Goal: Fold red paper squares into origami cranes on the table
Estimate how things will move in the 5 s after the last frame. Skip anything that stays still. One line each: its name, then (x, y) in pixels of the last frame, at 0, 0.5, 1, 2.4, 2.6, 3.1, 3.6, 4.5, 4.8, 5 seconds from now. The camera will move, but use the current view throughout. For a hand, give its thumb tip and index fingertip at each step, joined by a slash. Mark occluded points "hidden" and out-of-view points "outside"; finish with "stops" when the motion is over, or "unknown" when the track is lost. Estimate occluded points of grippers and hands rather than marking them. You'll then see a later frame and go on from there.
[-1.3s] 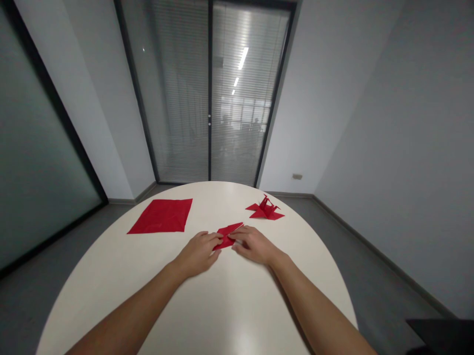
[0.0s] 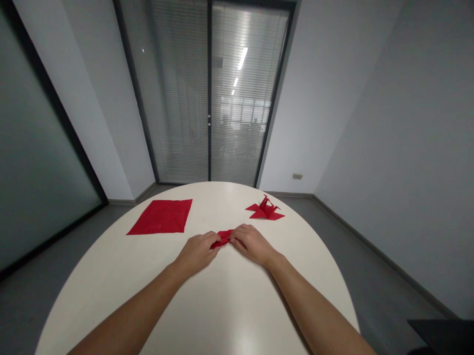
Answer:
partly folded red origami paper: (224, 238) (227, 242) (227, 240) (222, 248) (220, 248) (225, 237) stops
left hand: (218, 247)/(222, 244) (220, 245)/(226, 245) (217, 239)/(221, 239) (213, 240)/(212, 244) (215, 240)/(219, 239) (219, 246)/(224, 244) (220, 246)/(223, 245) stops
right hand: (232, 240)/(229, 241) (231, 244)/(229, 243) (234, 246)/(230, 234) (232, 243)/(225, 238) (225, 251)/(217, 246) (232, 246)/(227, 242) (234, 244)/(228, 244) (236, 236)/(233, 236) (236, 237)/(233, 240) (231, 242)/(228, 242)

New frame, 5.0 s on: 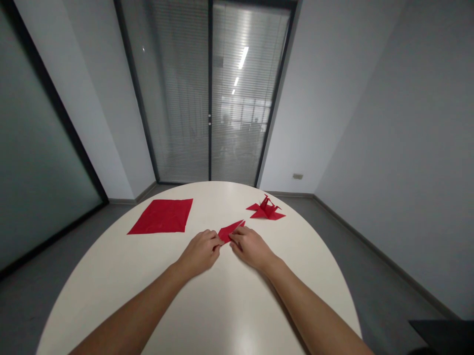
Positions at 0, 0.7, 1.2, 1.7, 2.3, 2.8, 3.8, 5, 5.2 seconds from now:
partly folded red origami paper: (226, 235) (226, 234) (226, 240) stops
right hand: (232, 243)/(229, 242) (232, 252)/(226, 247) (233, 256)/(227, 238) (237, 254)/(225, 249) (233, 252)/(234, 253) (232, 249)/(236, 254) (236, 249)/(236, 251) (234, 246)/(230, 243) (234, 246)/(230, 246)

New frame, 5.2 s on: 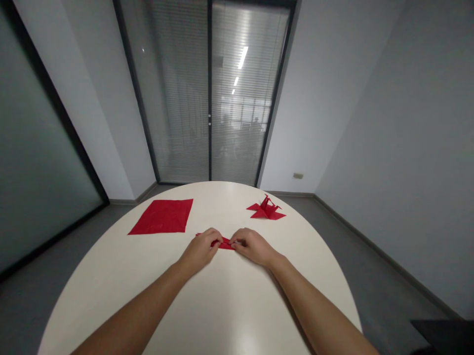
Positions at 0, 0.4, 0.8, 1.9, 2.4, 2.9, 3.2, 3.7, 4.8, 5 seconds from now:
partly folded red origami paper: (224, 243) (224, 243) (222, 241) (224, 233) (223, 237) stops
left hand: (217, 242)/(223, 245) (215, 244)/(222, 244) (211, 238)/(217, 239) (222, 245)/(220, 234) (222, 247)/(226, 235) (220, 250)/(225, 235) (221, 250)/(229, 238) (219, 249)/(226, 237) (222, 254)/(226, 235) (221, 253)/(223, 235)
right hand: (234, 245)/(230, 245) (235, 250)/(230, 250) (235, 248)/(230, 251) (233, 251)/(226, 247) (237, 247)/(227, 248) (241, 242)/(240, 245) (237, 240)/(233, 233) (244, 240)/(248, 245) (232, 242)/(227, 235) (229, 245)/(224, 242)

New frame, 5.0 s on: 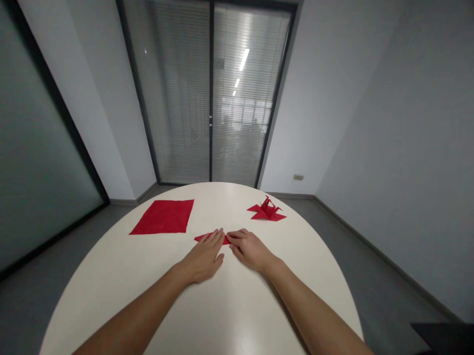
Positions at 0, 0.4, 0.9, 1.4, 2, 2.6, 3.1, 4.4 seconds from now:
left hand: (222, 254)/(225, 235) (216, 246)/(221, 231) (220, 245)/(223, 245) (220, 246)/(225, 243) (221, 243)/(223, 245) (222, 243)/(224, 244) (218, 239)/(221, 242) (221, 239)/(224, 240)
right hand: (230, 245)/(225, 243) (230, 245)/(227, 245) (233, 244)/(228, 242) (231, 246)/(226, 246) (234, 245)/(227, 240) (232, 243)/(226, 244) (238, 245)/(233, 241) (239, 239)/(237, 240)

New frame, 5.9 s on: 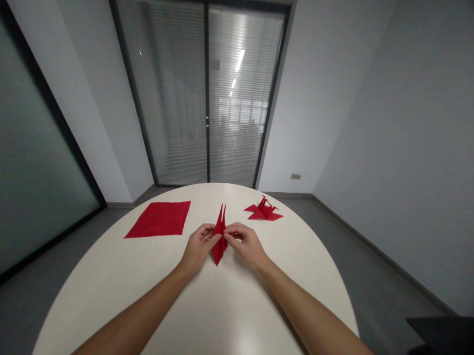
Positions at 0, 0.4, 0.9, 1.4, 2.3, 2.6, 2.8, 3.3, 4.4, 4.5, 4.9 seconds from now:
partly folded red origami paper: (220, 238) (220, 240) (222, 248) (223, 254) (226, 254) (226, 256) (225, 256) (224, 256) (224, 253) stops
left hand: (221, 233)/(218, 229) (223, 233)/(218, 230) (228, 242)/(223, 237) (231, 247)/(224, 245) (222, 245)/(221, 246) (221, 249)/(226, 248) (217, 252)/(226, 251) (216, 256)/(225, 253) (219, 245)/(224, 249) (220, 244)/(223, 248) (219, 240)/(220, 245)
right hand: (223, 235)/(222, 235) (223, 236)/(225, 227) (227, 230)/(228, 232) (233, 222)/(234, 227) (228, 245)/(229, 231) (229, 247)/(227, 236) (233, 250)/(225, 248) (235, 255)/(226, 252) (231, 245)/(229, 249) (231, 245)/(228, 249) (229, 240)/(231, 250)

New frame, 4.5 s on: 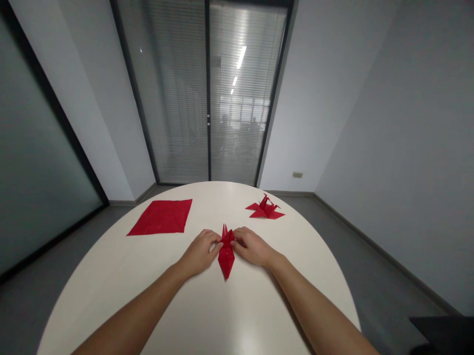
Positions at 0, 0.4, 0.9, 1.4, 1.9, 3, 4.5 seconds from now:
partly folded red origami paper: (226, 251) (226, 249) (226, 249) (226, 248) (231, 247) (228, 242) (227, 241)
left hand: (222, 243)/(225, 247) (220, 238)/(221, 244) (220, 241)/(221, 233) (218, 241)/(221, 230) (223, 244)/(223, 223) (226, 243)/(222, 228) (224, 238)/(222, 235)
right hand: (233, 243)/(230, 247) (231, 239)/(233, 248) (229, 239)/(233, 247) (229, 239)/(231, 239) (231, 238)/(229, 228) (232, 236)/(229, 233) (230, 240)/(233, 233)

